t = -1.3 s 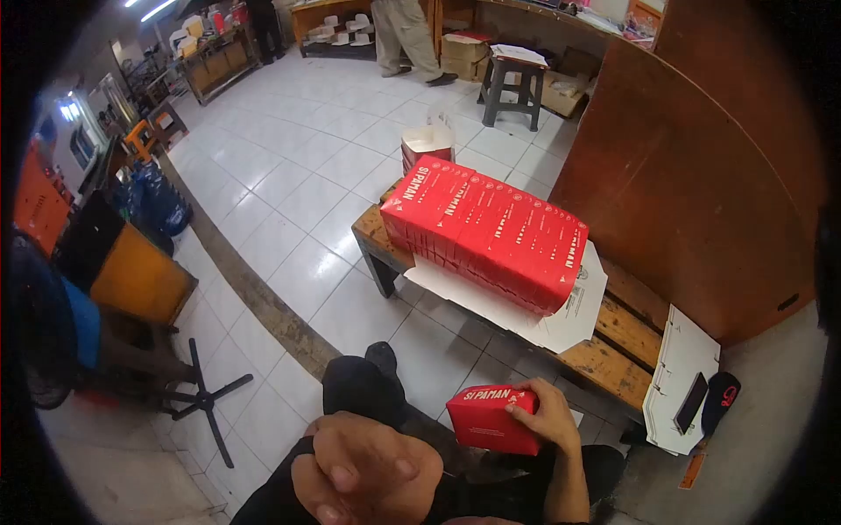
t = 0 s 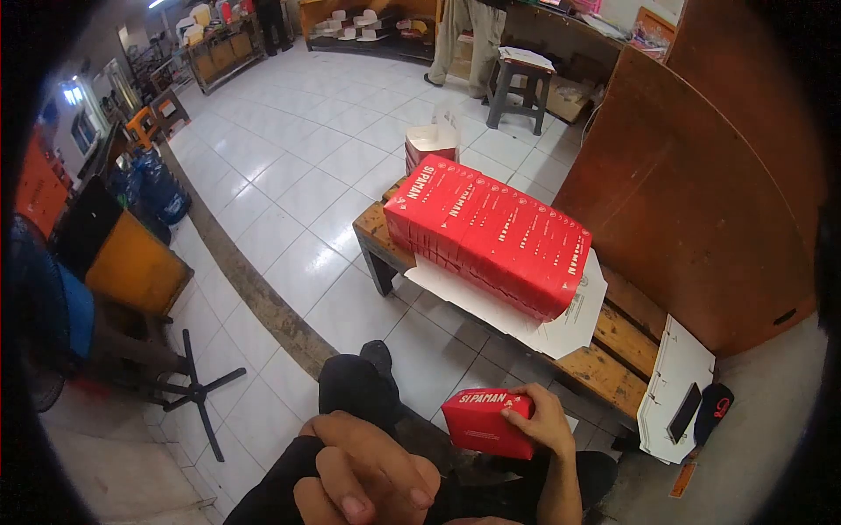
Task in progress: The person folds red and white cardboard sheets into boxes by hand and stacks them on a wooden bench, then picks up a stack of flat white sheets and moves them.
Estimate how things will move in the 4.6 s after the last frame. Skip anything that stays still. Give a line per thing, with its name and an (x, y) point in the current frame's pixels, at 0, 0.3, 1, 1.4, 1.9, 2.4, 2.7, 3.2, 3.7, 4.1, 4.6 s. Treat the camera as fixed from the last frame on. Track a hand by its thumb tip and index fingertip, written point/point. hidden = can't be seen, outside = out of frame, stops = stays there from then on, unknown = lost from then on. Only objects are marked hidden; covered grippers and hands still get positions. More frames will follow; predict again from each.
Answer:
red and white cardboard box: (488, 421) (488, 422) (487, 421) (488, 421) (490, 424) (492, 425) (492, 426) (491, 425) (617, 455) (634, 301) (602, 296)
left hand: (336, 508)/(351, 519) outside outside outside outside outside outside outside (422, 457)/(480, 367) (563, 322)/(571, 302) (576, 241)/(568, 214)
right hand: (504, 414)/(516, 394) (505, 414)/(516, 394) (504, 414)/(516, 394) (504, 414)/(516, 394) (505, 416)/(516, 396) (507, 418)/(519, 396) (508, 419)/(518, 398) (506, 419)/(517, 398) (655, 510)/(683, 449) (619, 321)/(654, 320) (591, 326)/(590, 313)

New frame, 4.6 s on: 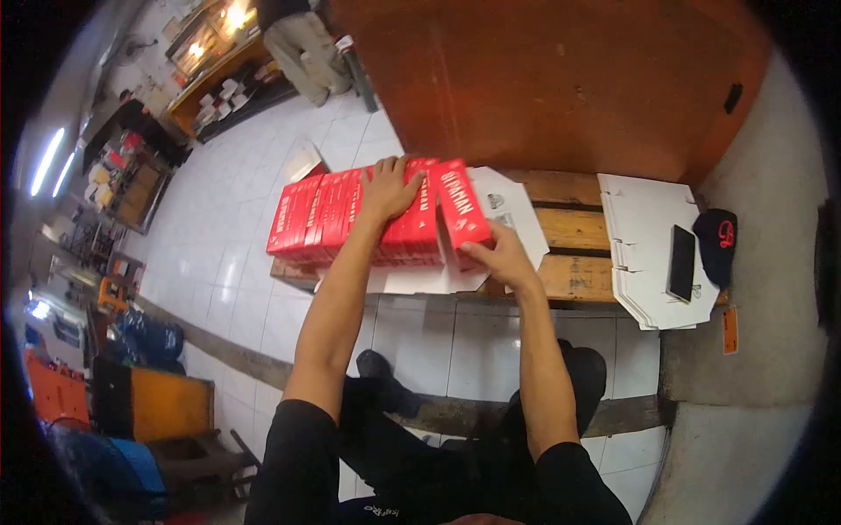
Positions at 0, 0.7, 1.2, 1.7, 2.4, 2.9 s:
red and white cardboard box: (461, 210) (453, 209) (451, 207) (448, 207) (448, 209) (440, 208)
right hand: (464, 245)/(465, 231) (453, 243)/(454, 226) (451, 243)/(452, 228) (455, 243)/(456, 227) (447, 212)/(431, 213) (449, 172)/(427, 174)

